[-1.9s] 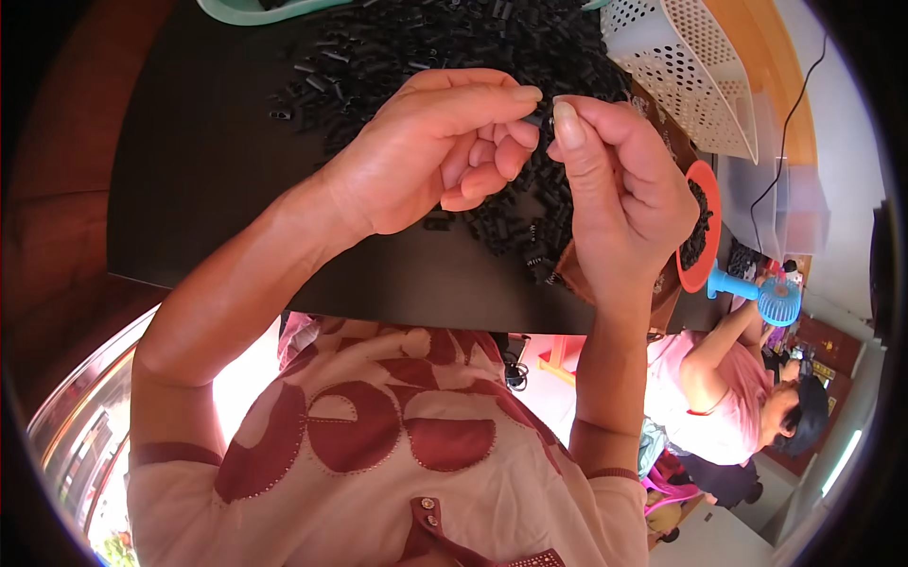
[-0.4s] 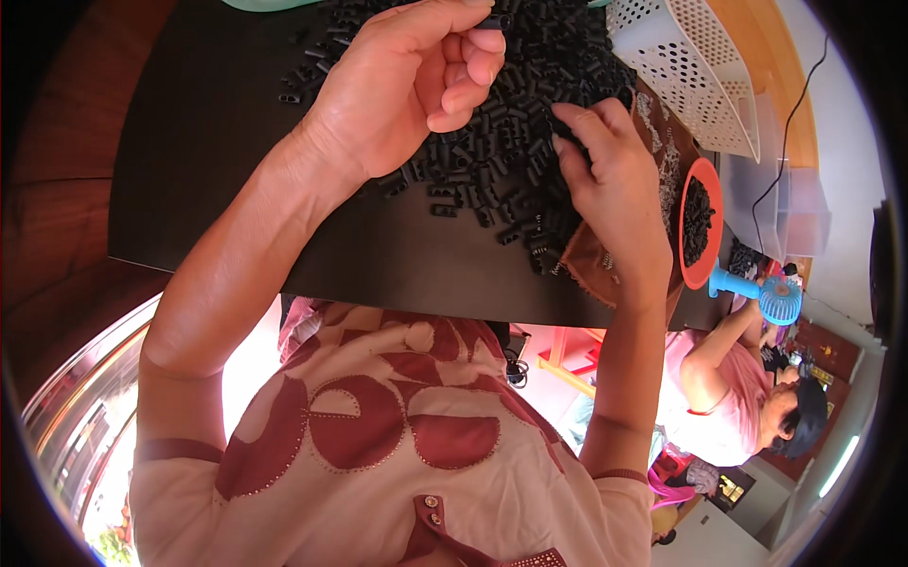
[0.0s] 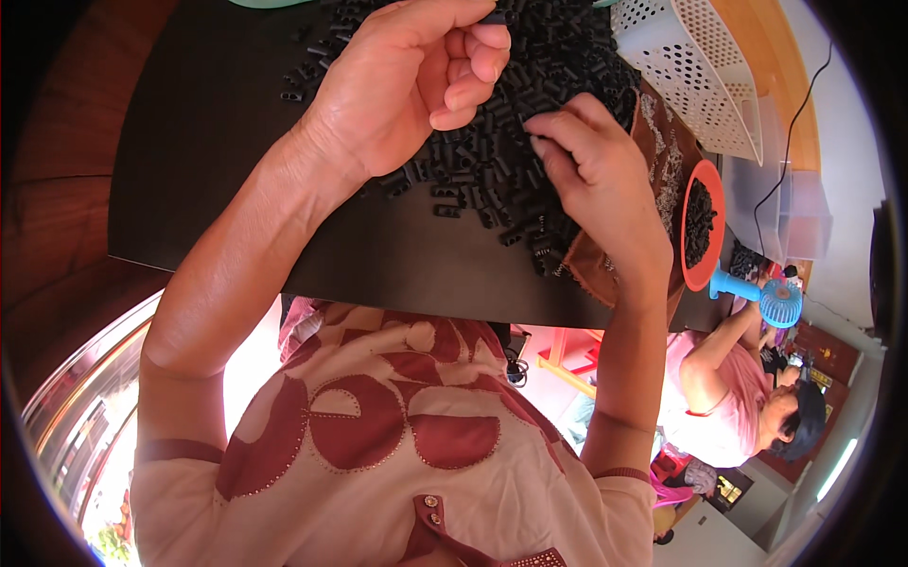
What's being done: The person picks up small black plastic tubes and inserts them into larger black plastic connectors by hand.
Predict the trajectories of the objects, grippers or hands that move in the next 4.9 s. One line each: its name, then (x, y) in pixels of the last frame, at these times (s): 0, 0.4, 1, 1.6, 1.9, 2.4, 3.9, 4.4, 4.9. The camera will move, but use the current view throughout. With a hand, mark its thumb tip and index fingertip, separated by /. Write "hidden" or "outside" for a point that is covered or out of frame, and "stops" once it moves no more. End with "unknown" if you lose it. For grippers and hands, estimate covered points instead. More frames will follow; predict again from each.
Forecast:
black plastic connector: (492, 18) (490, 16) (492, 18) (508, 24) (508, 23) (496, 23) (526, 70) (542, 92) (555, 111)
small black plastic tube: hidden hidden hidden hidden hidden (530, 70) (540, 93) (564, 114) (572, 125)
left hand: outside/(490, 32) outside/(492, 30) outside/(502, 24) outside/(506, 35) (487, 0)/(505, 35) outside/(487, 32) (514, 37)/(519, 79) (531, 57)/(539, 91) (544, 77)/(550, 108)
right hand: (547, 144)/(540, 127) (559, 144)/(546, 123) (578, 89)/(562, 64) (594, 85)/(582, 70) (585, 77)/(574, 61) (540, 73)/(542, 63) (546, 109)/(551, 97) (590, 115)/(588, 104) (596, 121)/(592, 119)

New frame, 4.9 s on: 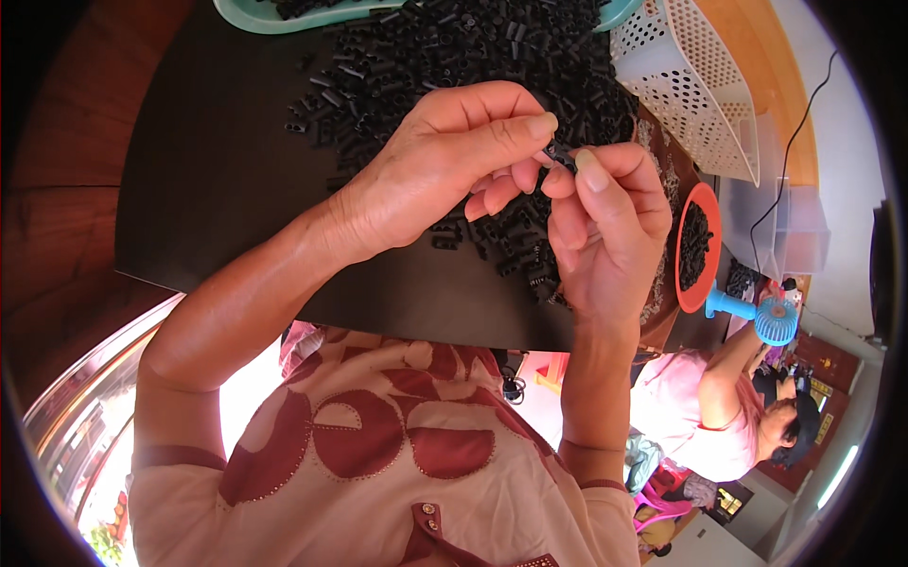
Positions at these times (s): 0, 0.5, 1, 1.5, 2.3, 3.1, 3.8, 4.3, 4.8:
small black plastic tube: (569, 162) (566, 159) (570, 170) (564, 180) (569, 175) (569, 166) stops
left hand: (543, 115)/(549, 143) (541, 112)/(548, 142) (546, 113)/(549, 143) (552, 125)/(543, 159) (560, 132)/(548, 162) (556, 122)/(548, 155) (557, 127)/(548, 166) (561, 121)/(543, 168) (564, 123)/(547, 170)
right hand: (592, 158)/(588, 155) (571, 169)/(580, 151) (567, 182)/(582, 174) (569, 198)/(587, 184) (577, 181)/(590, 177) (572, 179)/(581, 160) (565, 178)/(574, 178) stops

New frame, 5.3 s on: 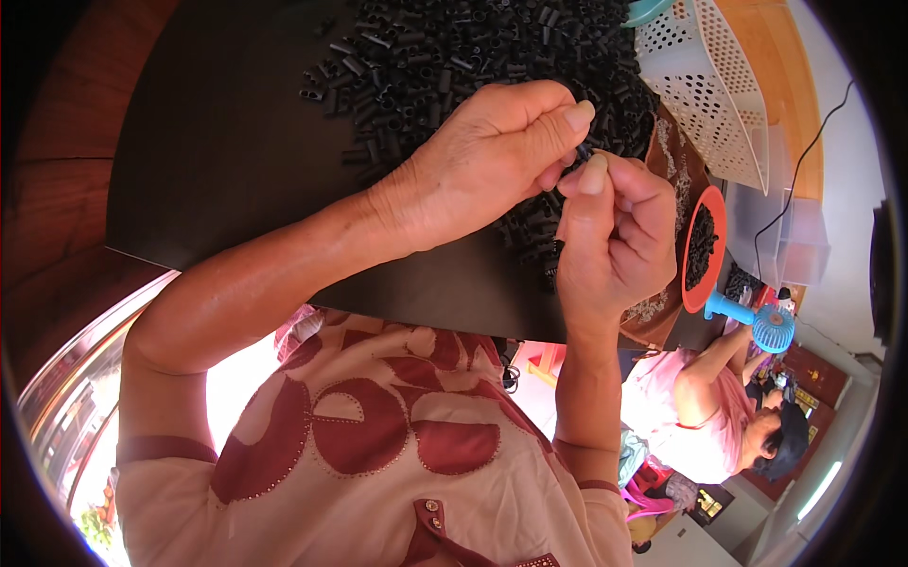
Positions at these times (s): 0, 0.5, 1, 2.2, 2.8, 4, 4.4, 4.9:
black plastic connector: (583, 150) (576, 145) (591, 175) (596, 200) (584, 212) (582, 217) (627, 222) (719, 245)
small black plastic tube: (589, 157) (583, 151) (595, 190) (595, 214) (580, 227) (578, 225) (622, 229) (716, 247)
left hand: (593, 111)/(573, 155) (582, 105)/(573, 143) (603, 127)/(574, 174) (610, 157)/(575, 194) (612, 164)/(576, 206) (609, 173)/(552, 209) (607, 158)/(559, 207) (576, 95)/(544, 154)
right hand: (580, 166)/(598, 160) (574, 158)/(589, 155) (582, 201)/(603, 181) (582, 216)/(606, 201) (557, 232)/(596, 160) (551, 219)/(588, 202) (595, 226)/(632, 215) (705, 237)/(711, 257)

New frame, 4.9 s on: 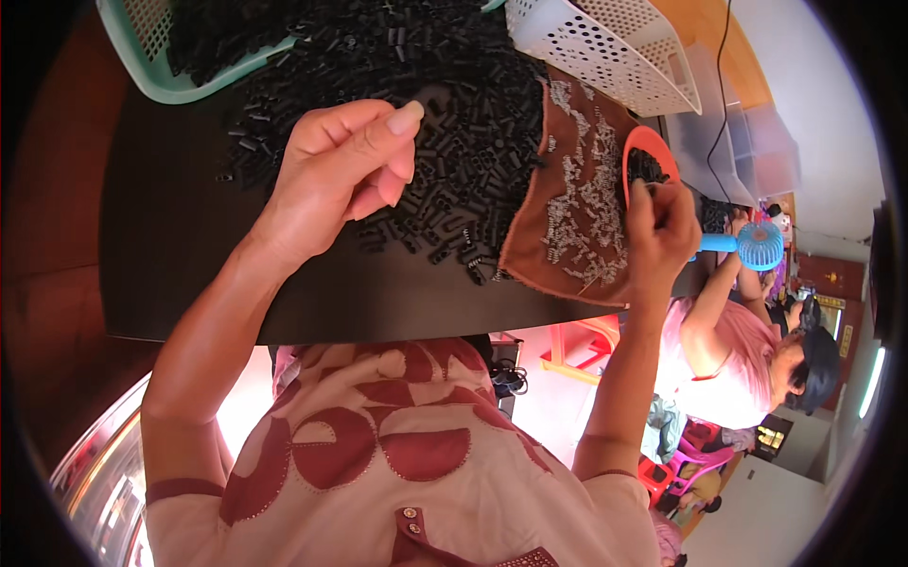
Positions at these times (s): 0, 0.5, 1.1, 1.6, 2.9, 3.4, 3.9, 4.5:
black plastic connector: hidden hidden hidden (437, 104) (374, 92) (354, 90) (349, 82) (369, 105)
left hand: (400, 103)/(394, 166) (394, 90)/(390, 152) (359, 65)/(370, 124) (349, 54)/(364, 115) (359, 64)/(382, 112) (329, 52)/(353, 108) (321, 49)/(346, 110) outside/(310, 34)
right hand: (634, 181)/(650, 200) (666, 193)/(668, 189) (476, 114)/(473, 97) (443, 106)/(446, 95) (464, 135)/(465, 108) (457, 128)/(444, 106) (571, 176)/(569, 169) (592, 220)/(591, 211)

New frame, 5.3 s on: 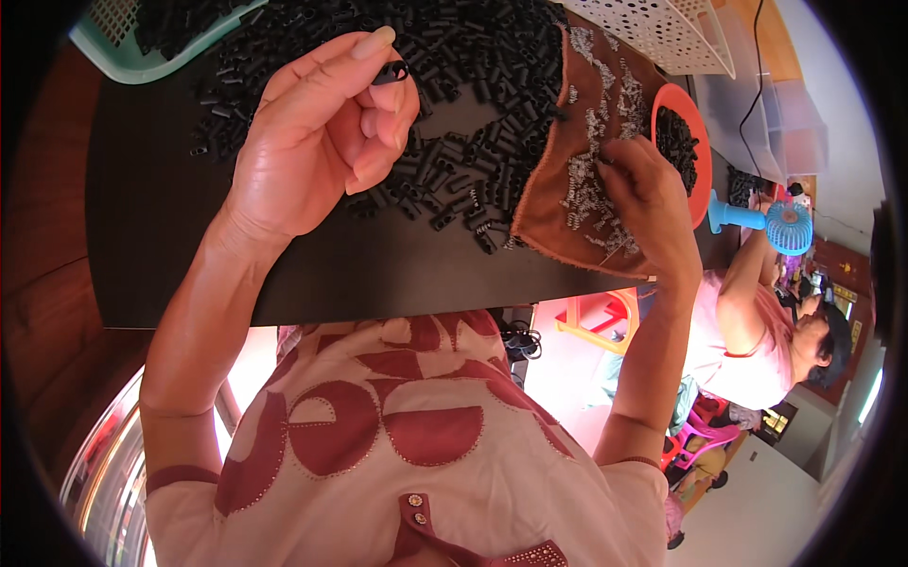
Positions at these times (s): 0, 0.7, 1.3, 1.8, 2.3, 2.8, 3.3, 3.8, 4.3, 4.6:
black plastic connector: (390, 72) (378, 78) (377, 84) (404, 101) (433, 126) (372, 64) (328, 44) (370, 70) (406, 108) (412, 113)
small metal spring: hidden hidden (615, 135) (514, 150) (440, 128) (377, 64) (333, 41) (375, 69) (407, 107) (411, 115)
small black plastic tube: hidden hidden hidden hidden hidden hidden hidden (456, 144) (465, 104) (454, 118)
left hand: (367, 33)/(375, 96) (352, 40)/(365, 100) (350, 48)/(365, 100) (375, 54)/(389, 113) (408, 80)/(438, 117) (338, 25)/(368, 79) (298, 12)/(338, 57) (332, 27)/(363, 80) (381, 55)/(403, 109) (386, 68)/(414, 110)
right hand: (613, 162)/(613, 157) (617, 124)/(621, 117) (628, 140)/(631, 141) (539, 161)/(540, 171) (451, 126)/(474, 151) (501, 66)/(511, 68) (487, 105)/(485, 97) (470, 139)/(480, 130) (466, 116)/(481, 111) (463, 137)/(462, 101)

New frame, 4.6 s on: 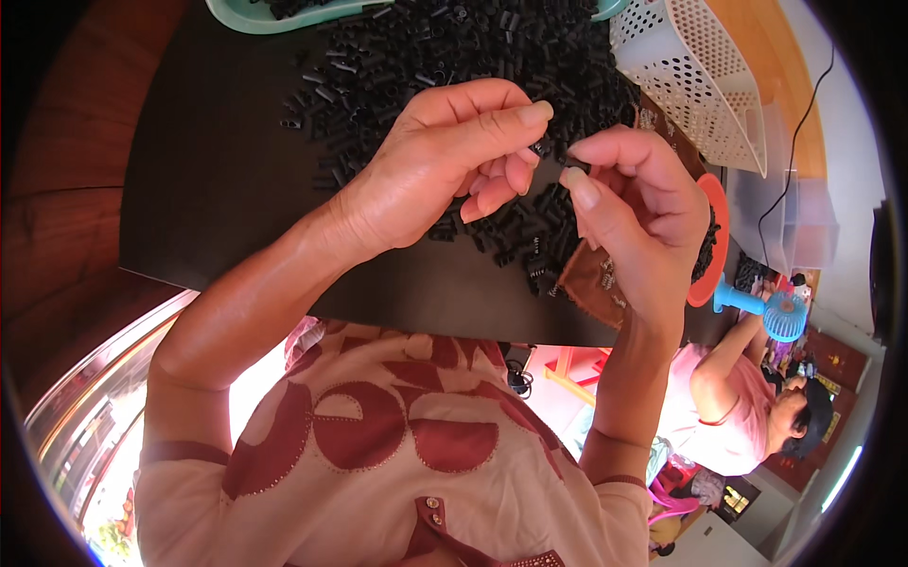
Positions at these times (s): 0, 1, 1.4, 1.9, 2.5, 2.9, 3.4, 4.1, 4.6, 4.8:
black plastic connector: (541, 146) (553, 164) (553, 167) (551, 166) (552, 177) (555, 183) (555, 181) (559, 227) (564, 242) (618, 233)
small black plastic tube: (573, 162) (568, 174) (563, 174) (563, 175) (560, 187) (561, 191) (556, 198) (554, 237) (561, 249) (614, 247)
left hand: (533, 101)/(539, 143) (550, 118)/(546, 161) (552, 121)/(543, 170) (551, 121)/(542, 169) (562, 135)/(543, 181) (567, 139)/(545, 180) (564, 123)/(544, 174) (584, 164)/(560, 231) (592, 193)/(553, 248) (573, 138)/(525, 212)
right hand: (575, 179)/(584, 150) (573, 188)/(585, 179) (567, 188)/(576, 183) (568, 181)/(580, 172) (552, 201)/(571, 195) (554, 196)/(569, 195) (532, 205)/(555, 133) (522, 230)/(562, 200) (520, 236)/(572, 220) (575, 246)/(618, 216)

